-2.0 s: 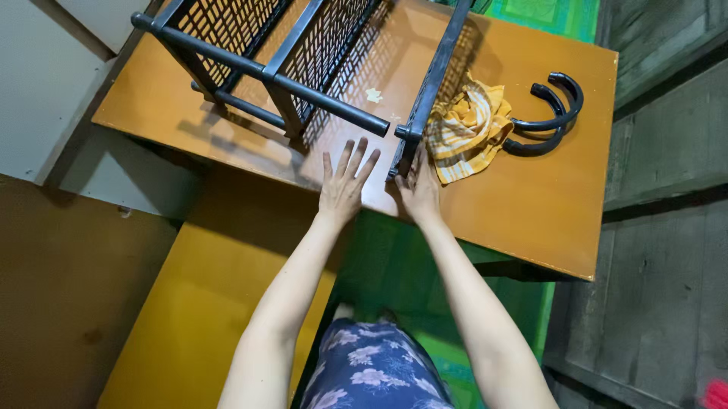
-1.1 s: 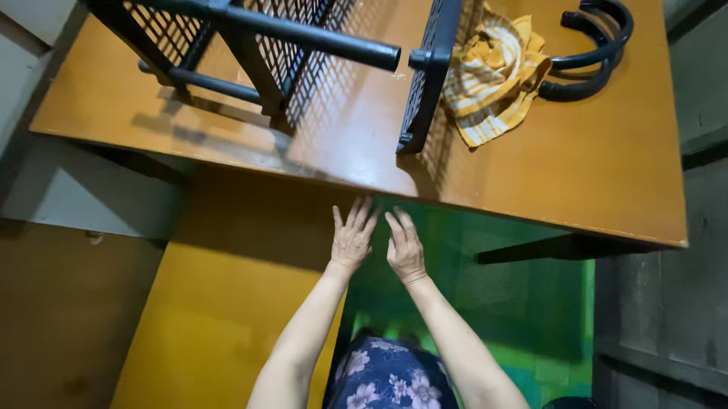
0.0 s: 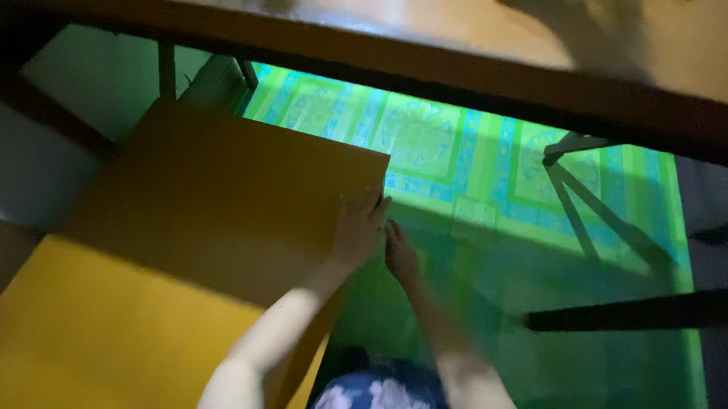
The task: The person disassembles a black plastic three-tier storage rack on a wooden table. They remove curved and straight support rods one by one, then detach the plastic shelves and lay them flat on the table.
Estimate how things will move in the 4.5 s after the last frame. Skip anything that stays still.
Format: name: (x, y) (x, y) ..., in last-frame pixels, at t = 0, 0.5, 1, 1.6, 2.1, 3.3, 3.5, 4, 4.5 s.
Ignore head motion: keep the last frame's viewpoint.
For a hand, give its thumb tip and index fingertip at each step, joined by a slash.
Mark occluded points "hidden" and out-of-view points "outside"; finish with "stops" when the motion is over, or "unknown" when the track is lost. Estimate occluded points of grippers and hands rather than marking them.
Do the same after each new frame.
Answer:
black plastic lattice shelf: (484, 27) (484, 27) (484, 27) (484, 27) (484, 27) (484, 27) (484, 27) outside outside
left hand: (380, 226)/(386, 198) (401, 230)/(408, 199) (404, 224)/(412, 192) (405, 228)/(412, 197) (399, 254)/(405, 228) unknown
right hand: (390, 238)/(388, 221) (368, 229)/(366, 214) (363, 226)/(363, 212) (364, 227)/(367, 214) (396, 237)/(401, 231) unknown

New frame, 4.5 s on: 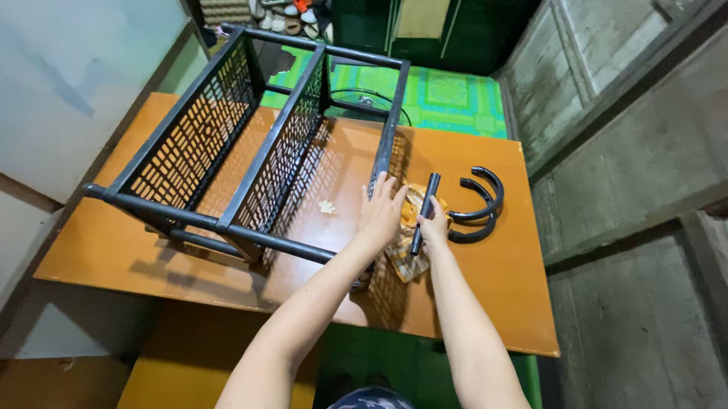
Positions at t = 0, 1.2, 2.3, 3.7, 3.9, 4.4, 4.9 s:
black plastic storage rack: (259, 153) (259, 153) (244, 164) (243, 144) (241, 150) (255, 152) (255, 152)
black plastic lattice shelf: (387, 159) (382, 161) (373, 180) (361, 171) (361, 171) (366, 173) (377, 166)
straight black support rod: (293, 248) (293, 248) (266, 266) (260, 223) (312, 208) (447, 209) (432, 217)
left hand: (396, 215)/(403, 185) (379, 201)/(392, 172) (326, 223)/(325, 230) (239, 200)/(239, 184) (237, 199)/(237, 184) (366, 211)/(356, 186) (377, 224)/(373, 191)
right hand: (416, 216)/(430, 194) (421, 205)/(422, 193) (351, 264)/(353, 254) (307, 230)/(307, 216) (328, 193)/(335, 189) (435, 224)/(459, 208) (410, 245)/(424, 217)

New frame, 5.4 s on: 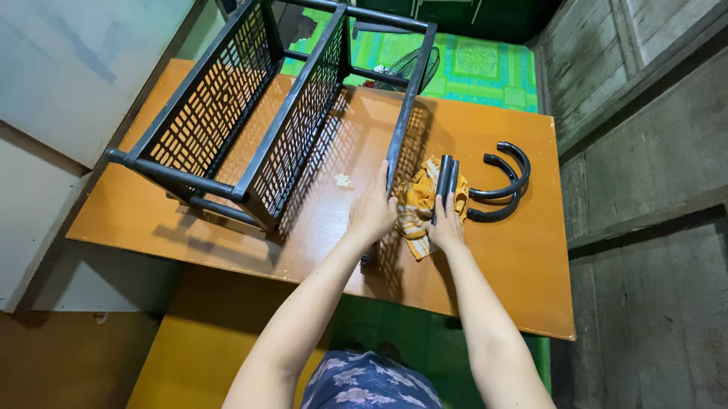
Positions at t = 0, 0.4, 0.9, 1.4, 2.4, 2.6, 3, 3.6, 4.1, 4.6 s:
black plastic storage rack: (273, 119) (273, 119) (271, 112) (262, 126) (246, 123) (241, 121) (233, 119) (235, 119) (242, 113) (247, 109)
black plastic lattice shelf: (398, 139) (393, 146) (391, 144) (360, 167) (344, 171) (326, 182) (286, 200) (273, 200) (254, 208) (243, 220)
left hand: (393, 202)/(380, 161) (394, 195)/(376, 160) (265, 186)/(250, 149) (220, 199)/(218, 162) (322, 191)/(316, 176) (307, 198)/(297, 179) (252, 206)/(237, 201) (264, 181)/(252, 186) (354, 166)/(351, 157) (394, 167)/(401, 146)
right hand: (425, 225)/(440, 194) (408, 178)/(418, 157) (375, 190)/(390, 163) (310, 219)/(347, 189) (395, 185)/(399, 173) (397, 177)/(403, 164) (403, 164)/(411, 151) (403, 147)/(406, 132) (387, 175)/(399, 155) (384, 197)/(395, 180)

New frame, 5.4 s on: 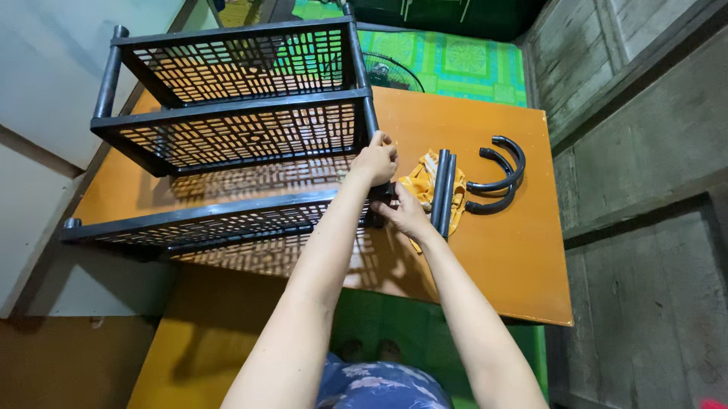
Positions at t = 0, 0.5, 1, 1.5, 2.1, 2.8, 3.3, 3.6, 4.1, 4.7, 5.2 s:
black plastic storage rack: (241, 111) (241, 109) (240, 112) (241, 112) (241, 108) (240, 99) (240, 102) (238, 104) (243, 105) (243, 103) (224, 88)
black plastic lattice shelf: (233, 223) (234, 222) (233, 226) (236, 226) (235, 224) (234, 220) (230, 225) (231, 225) (234, 223) (235, 222) (241, 179)
left hand: (394, 163)/(396, 157) (393, 157)/(397, 156) (389, 155)/(394, 152) (387, 155)/(392, 152) (386, 144)/(367, 101) (371, 119)/(363, 78) (376, 120)/(365, 85) (382, 126)/(359, 113) (379, 125)/(357, 113) (378, 126)/(356, 113) (360, 116)/(339, 104)
right hand: (373, 205)/(380, 192) (369, 209)/(373, 203) (369, 211)/(372, 201) (368, 211)/(372, 203) (379, 202)/(379, 177) (377, 187)/(378, 194) (380, 194)/(378, 200) (385, 192)/(378, 189) (379, 190)/(378, 192) (379, 191)/(379, 194) (363, 223)/(376, 203)

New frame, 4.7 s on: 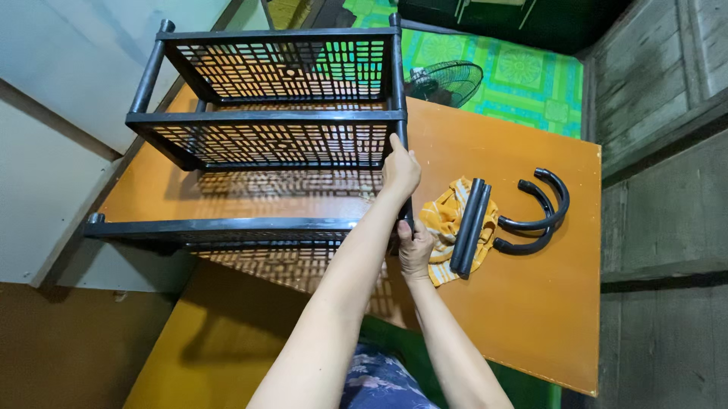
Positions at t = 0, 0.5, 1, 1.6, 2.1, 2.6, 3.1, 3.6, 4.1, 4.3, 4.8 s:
black plastic storage rack: (276, 114) (260, 95) (259, 106) (259, 110) (259, 113) (259, 109) (257, 110) (256, 112) (258, 113) stops
black plastic lattice shelf: (250, 233) (264, 190) (248, 208) (238, 233) (238, 248) (254, 252) (285, 271) (330, 287) (286, 284) (271, 279) (230, 253)
left hand: (411, 151)/(390, 134) (393, 138)/(374, 122) (396, 146)/(378, 129) (392, 171)/(380, 151) (395, 175)/(385, 157) (393, 175)/(381, 160) (386, 181)/(369, 154) (381, 190)/(364, 146) (381, 199)/(363, 149) (379, 199)/(365, 147) (377, 199)/(380, 151)
right hand: (401, 222)/(401, 223) (379, 253)/(396, 232) (380, 255)/(385, 234) (377, 275)/(381, 250) (383, 296)/(374, 273) (401, 287)/(395, 267) (439, 281)/(436, 256) (490, 274)/(489, 249) (446, 268)/(446, 243) (428, 267)/(427, 244) (367, 257)/(369, 246)

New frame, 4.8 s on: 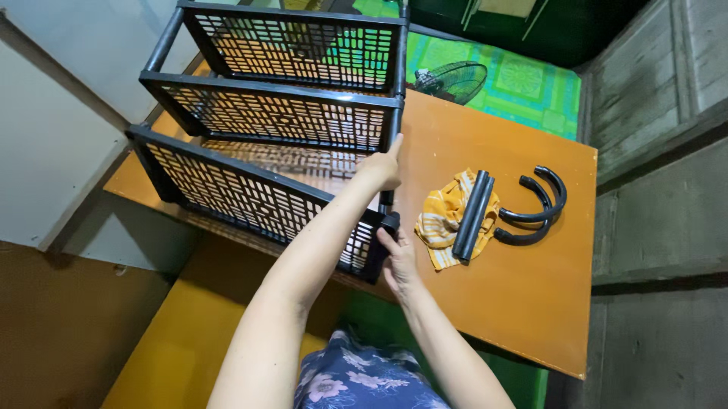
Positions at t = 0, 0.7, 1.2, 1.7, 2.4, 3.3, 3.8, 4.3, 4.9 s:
black plastic storage rack: (284, 89) (286, 88) (286, 88) (286, 88) (286, 88) (283, 81) (282, 72) (286, 80) (282, 85)
black plastic lattice shelf: (259, 207) (248, 193) (247, 188) (252, 196) (253, 189) (257, 175) stops
left hand: (390, 178)/(397, 133) (393, 168)/(385, 151) (367, 159)/(362, 164) (322, 196)/(311, 176) (333, 216)/(321, 194) (385, 117)/(401, 89) (413, 81)/(409, 64) (410, 110)/(413, 100) (409, 113)/(407, 109)
right hand: (379, 230)/(382, 221) (364, 209)/(366, 195) (350, 219)/(357, 205) (353, 202)/(350, 196) (366, 202)/(364, 189) (377, 168)/(386, 171) (377, 167)/(384, 170) (368, 180)/(375, 183) (371, 193)/(376, 190)

